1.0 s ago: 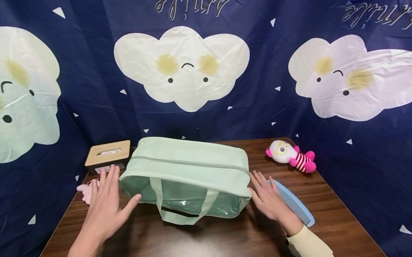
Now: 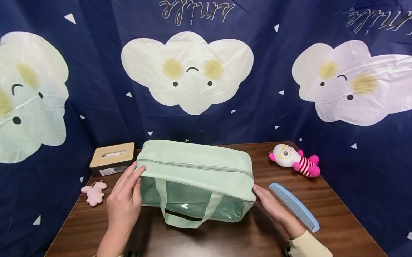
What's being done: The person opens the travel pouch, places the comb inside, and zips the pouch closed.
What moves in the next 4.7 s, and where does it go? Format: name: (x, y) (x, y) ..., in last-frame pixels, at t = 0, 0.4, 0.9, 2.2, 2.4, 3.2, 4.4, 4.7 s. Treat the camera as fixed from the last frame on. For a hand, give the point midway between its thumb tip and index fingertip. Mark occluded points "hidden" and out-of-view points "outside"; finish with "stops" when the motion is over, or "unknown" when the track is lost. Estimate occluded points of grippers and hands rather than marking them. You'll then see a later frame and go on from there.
right hand: (246, 187) (246, 189) (249, 187) (247, 195) (250, 192) (255, 188) (260, 181) (259, 178)

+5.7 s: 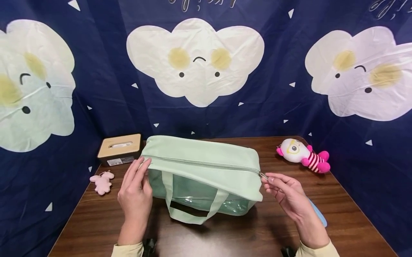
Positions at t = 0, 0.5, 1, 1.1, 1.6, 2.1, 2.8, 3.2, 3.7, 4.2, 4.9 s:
left hand: (142, 164) (141, 167) (141, 167) (141, 167) (140, 169) (140, 170) (139, 173) stops
right hand: (263, 178) (254, 173) (245, 169) (245, 169) (237, 167) (227, 164) (216, 157) (214, 160) (218, 172) (209, 169) (195, 166)

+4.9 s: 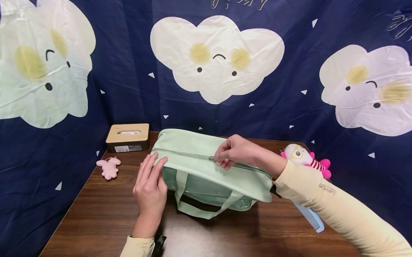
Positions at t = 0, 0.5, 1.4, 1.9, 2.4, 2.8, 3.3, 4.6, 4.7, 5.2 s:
right hand: (210, 160) (198, 157) (177, 150) (167, 149) (158, 148) (152, 147) (147, 150) (238, 122) (262, 127) (296, 190)

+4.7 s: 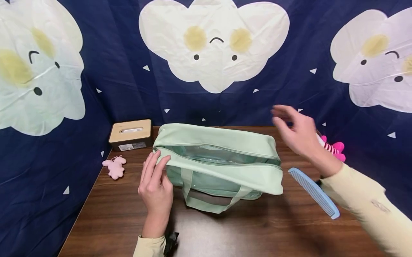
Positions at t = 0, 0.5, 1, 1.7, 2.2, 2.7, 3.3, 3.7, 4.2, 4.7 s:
light blue comb: (315, 192) (315, 192) (310, 186) (305, 175) (297, 154) (273, 149) (232, 147) (217, 156) (211, 157) (204, 160)
right hand: (268, 114) (308, 177) (309, 192) (307, 184) (298, 165) (273, 158) (239, 154) (229, 158) (226, 159) (220, 162)

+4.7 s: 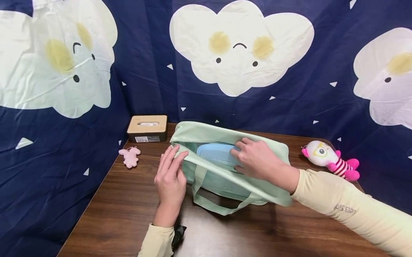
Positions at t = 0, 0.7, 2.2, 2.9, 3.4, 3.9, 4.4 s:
right hand: (231, 162) (230, 165) (197, 142) (173, 144) (172, 144) (174, 142) (180, 143)

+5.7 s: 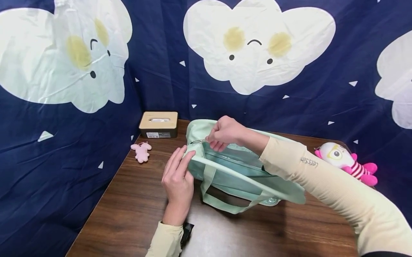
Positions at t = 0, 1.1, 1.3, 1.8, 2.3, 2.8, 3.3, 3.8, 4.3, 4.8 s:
right hand: (201, 143) (201, 140) (204, 141) (208, 143) (209, 141) (211, 137) (225, 141) (238, 143) (251, 148) (268, 152)

